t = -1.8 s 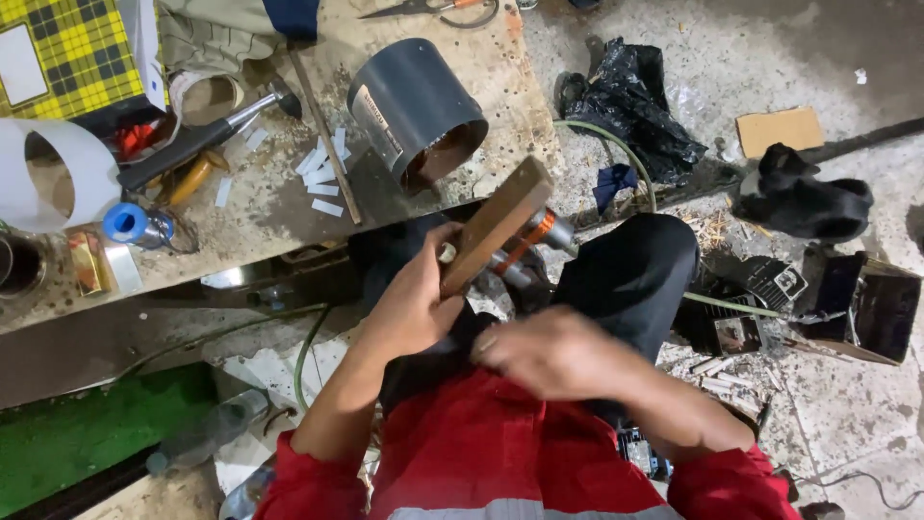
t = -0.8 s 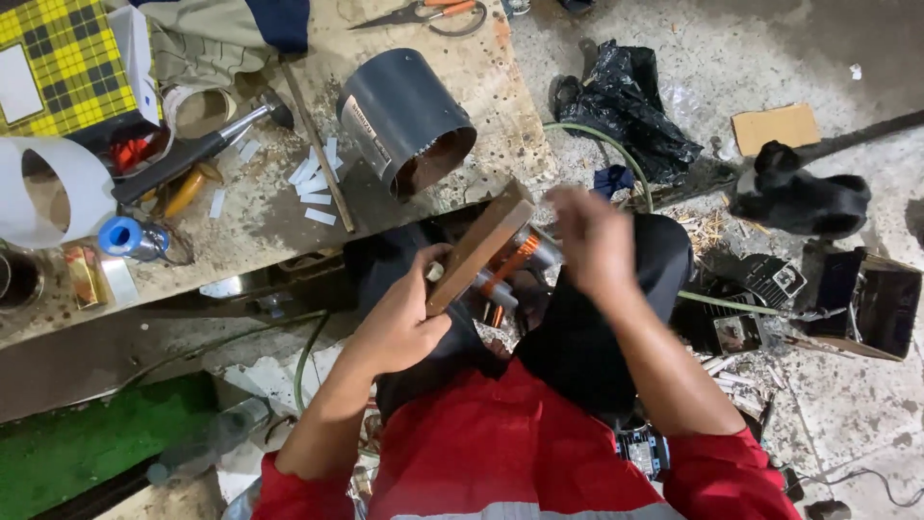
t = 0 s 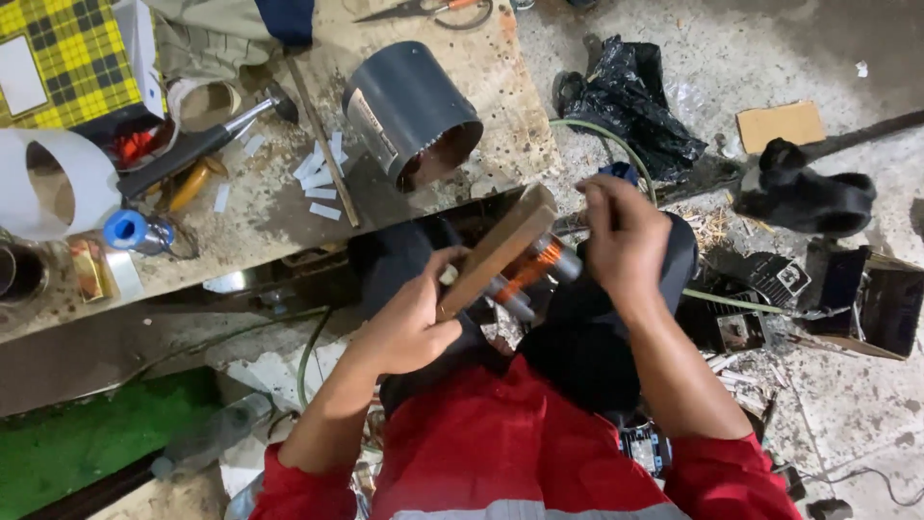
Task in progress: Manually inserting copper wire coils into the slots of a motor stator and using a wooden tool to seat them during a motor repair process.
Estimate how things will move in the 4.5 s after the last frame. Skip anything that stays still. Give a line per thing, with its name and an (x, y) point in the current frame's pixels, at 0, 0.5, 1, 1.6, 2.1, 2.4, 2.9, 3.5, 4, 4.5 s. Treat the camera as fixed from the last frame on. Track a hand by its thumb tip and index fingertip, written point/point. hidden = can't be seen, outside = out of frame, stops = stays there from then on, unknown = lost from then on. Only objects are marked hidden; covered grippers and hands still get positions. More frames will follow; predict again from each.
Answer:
wooden winding jig with copper coil: (505, 256) (510, 259) (495, 233) (509, 257) (508, 242) (511, 253) (498, 235) (500, 254) (501, 248) (497, 236)
left hand: (449, 311)/(459, 247) (452, 327)/(474, 260) (453, 313)/(464, 246) (454, 318)/(467, 247) (466, 312)/(466, 240) (457, 321)/(471, 253) (451, 315)/(463, 248) (447, 319)/(459, 252) (451, 325)/(467, 255) (458, 305)/(451, 237)
right hand: (557, 238)/(554, 233) (512, 308)/(506, 308) (493, 346)/(488, 337) (557, 247)/(551, 246) (497, 322)/(496, 325) (530, 286)/(532, 274) (505, 320)/(505, 322) (551, 245)/(546, 241) (523, 287)/(511, 279) (516, 310)/(510, 308)

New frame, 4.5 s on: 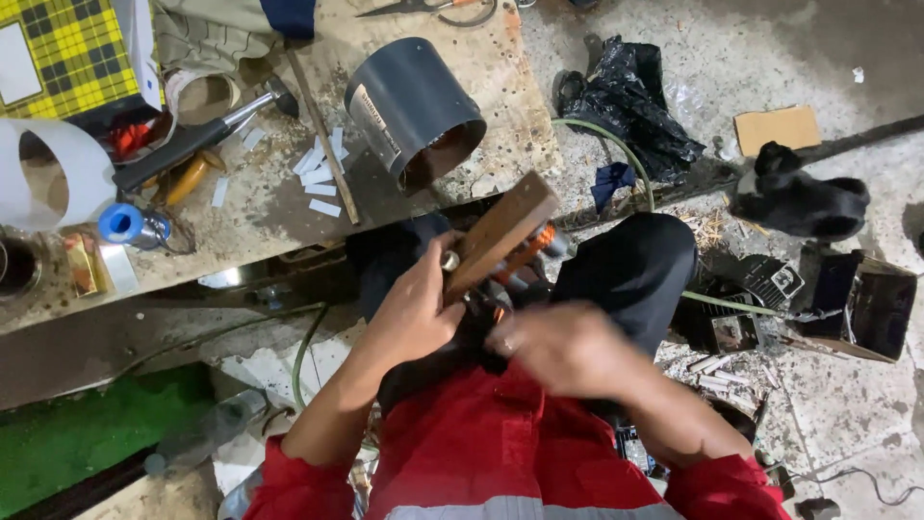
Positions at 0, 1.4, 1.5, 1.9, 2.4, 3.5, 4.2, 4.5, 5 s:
wooden winding jig with copper coil: (502, 238) (509, 270) (509, 266) (561, 225) (287, 203) (444, 220) (401, 239) stops
black spool of copper wire: (494, 308) hidden hidden hidden (519, 252) (542, 262) (537, 263) (535, 258) (530, 253)
left hand: (463, 308)/(456, 240) (454, 342)/(478, 271) (468, 345)/(490, 269) (519, 343)/(544, 246) (390, 298)/(426, 233) (504, 287)/(457, 219) (497, 289)/(445, 232) (493, 281)/(443, 230) (488, 274)/(437, 230)
right hand: (521, 312)/(516, 311) (551, 263)/(552, 266) (546, 275)/(553, 279) (523, 278)/(535, 269) (499, 273)/(524, 253) (529, 288)/(557, 245) (529, 284)/(546, 259) (526, 282)/(557, 261) (522, 270)/(535, 258)

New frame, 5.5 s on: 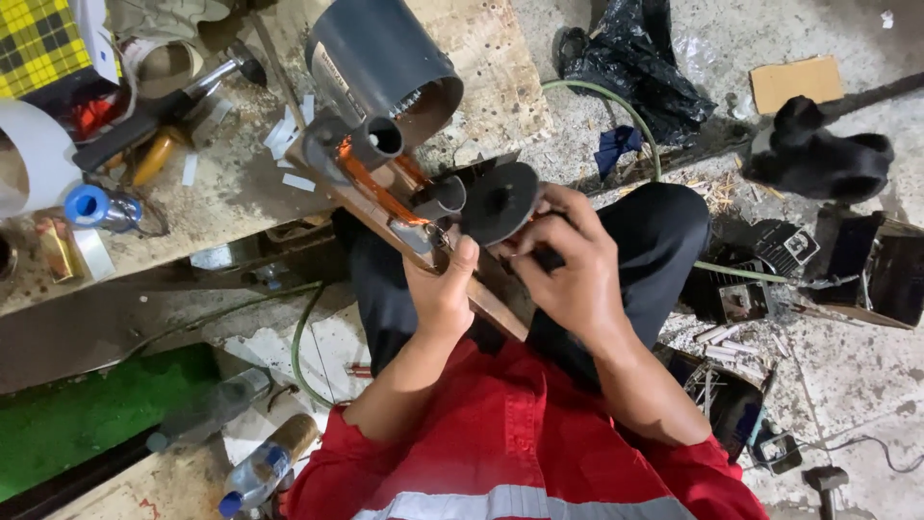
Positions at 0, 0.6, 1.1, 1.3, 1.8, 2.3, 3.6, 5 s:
wooden winding jig with copper coil: (387, 199) (429, 202) (500, 204) (472, 184) (502, 165) (509, 192) (501, 204) (504, 233)
black spool of copper wire: (517, 217) hidden hidden hidden hidden hidden hidden (455, 353)
left hand: (473, 241)/(411, 201) (462, 284)/(445, 213) (518, 280)/(519, 231) (498, 258)/(493, 231) (484, 240)/(452, 185) (483, 277)/(469, 209) (461, 287)/(462, 217) (454, 301)/(461, 233)
right hand: (513, 238)/(525, 242) (486, 264)/(488, 236) (515, 302)/(500, 294) (532, 300)/(510, 290) (532, 328)/(515, 321) (502, 320)/(496, 315) (490, 349)/(486, 343) (577, 212)/(567, 219)

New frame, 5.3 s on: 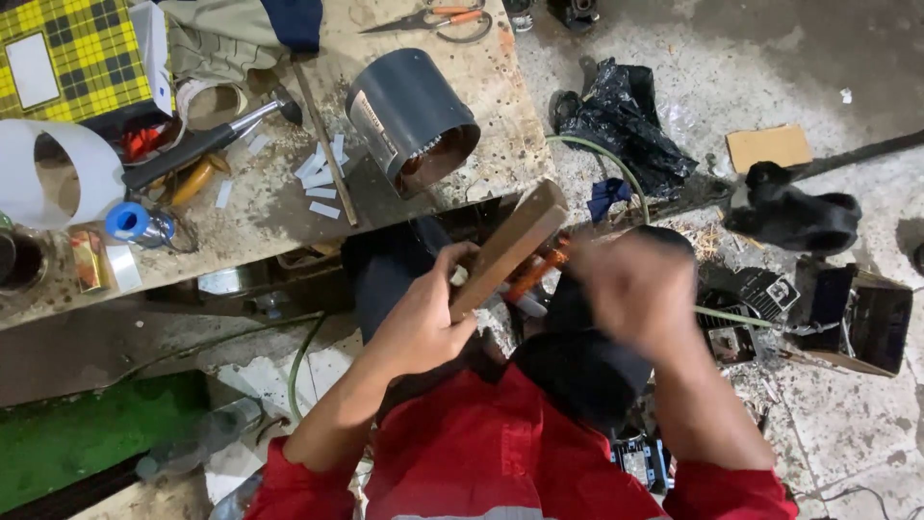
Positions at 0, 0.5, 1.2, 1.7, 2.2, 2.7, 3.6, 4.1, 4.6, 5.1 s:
wooden winding jig with copper coil: (513, 251) (525, 256) (523, 258) (513, 235) (511, 228) (501, 236) (495, 237) (511, 254) (513, 247) (501, 230)
left hand: (472, 319)/(478, 255) (482, 318)/(484, 256) (472, 316)/(481, 254) (473, 304)/(480, 244) (472, 300)/(472, 236) (469, 302)/(467, 241) (465, 301)/(464, 244) (474, 314)/(476, 255) (472, 307)/(477, 250) (467, 297)/(469, 236)
right hand: (563, 277)/(552, 271) (549, 285)/(543, 279) (531, 283)/(533, 265) (517, 312)/(505, 296) (524, 330)/(510, 320) (544, 290)/(532, 285) (553, 277)/(544, 273) (567, 235)/(563, 241) (531, 288)/(531, 288) (496, 329)/(496, 332)

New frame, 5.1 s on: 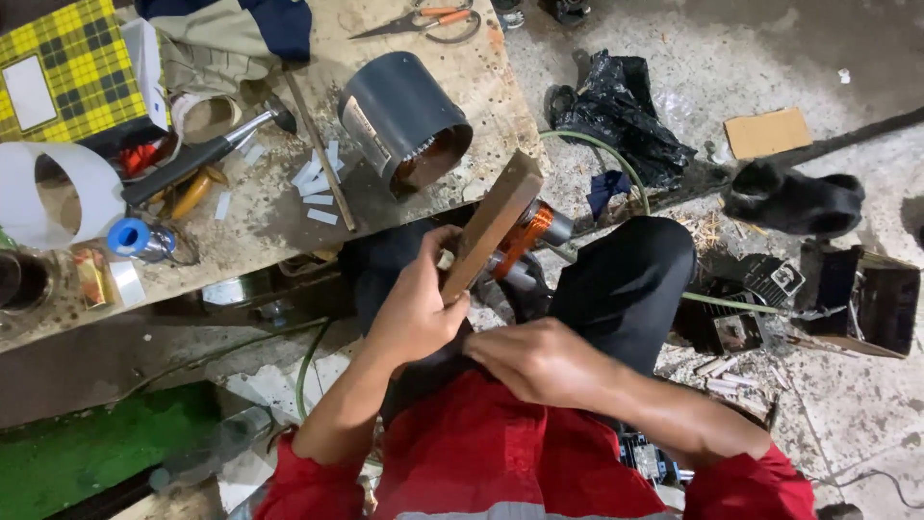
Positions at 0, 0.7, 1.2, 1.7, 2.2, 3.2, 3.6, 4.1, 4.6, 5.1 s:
wooden winding jig with copper coil: (500, 230) (510, 258) (496, 229) (505, 243) (510, 246) (497, 227) (502, 244) (496, 241) (508, 252) (498, 237)
left hand: (468, 297)/(468, 236) (470, 316)/(472, 257) (466, 297)/(467, 241) (464, 311)/(468, 248) (463, 315)/(469, 251) (461, 295)/(463, 239) (462, 309)/(467, 250) (457, 308)/(459, 247) (465, 315)/(468, 257) (465, 305)/(468, 248)
right hand: (499, 328)/(499, 332) (553, 258)/(550, 255) (507, 307)/(504, 311) (539, 300)/(537, 302) (557, 243)/(559, 247) (502, 313)/(502, 320) (503, 319)/(500, 304) (522, 308)/(519, 309) (534, 260)/(528, 253) (496, 314)/(484, 313)

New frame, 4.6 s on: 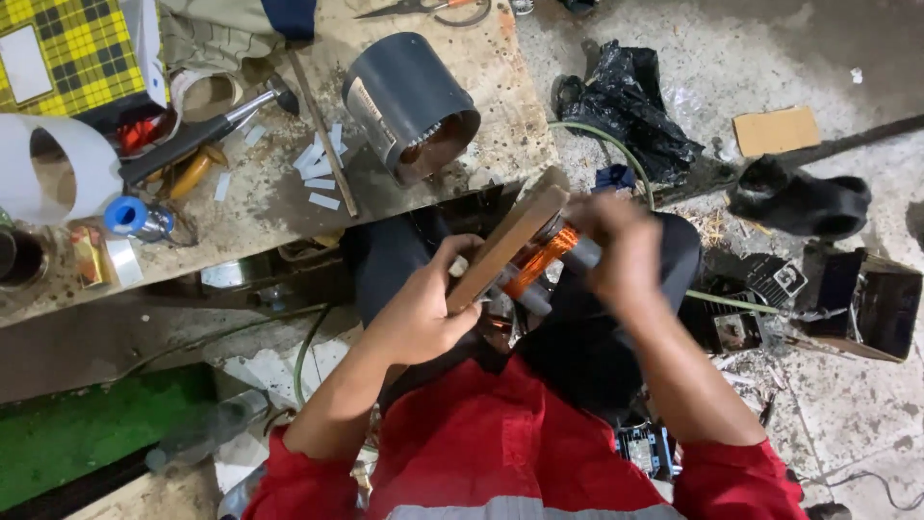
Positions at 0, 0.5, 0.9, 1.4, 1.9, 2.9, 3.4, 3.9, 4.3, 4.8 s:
wooden winding jig with copper coil: (517, 244) (507, 229) (508, 221) (510, 240) (515, 234) (513, 239) (504, 226) (505, 244) (509, 247) (513, 234)
right hand: (542, 254)/(536, 246) (502, 307)/(489, 306) (504, 337)/(501, 328) (550, 264)/(554, 257) (531, 277)/(532, 295) (530, 292)/(524, 279) (507, 338)/(509, 346) (567, 255)/(564, 249) (560, 239)/(559, 255) (516, 299)/(510, 294)

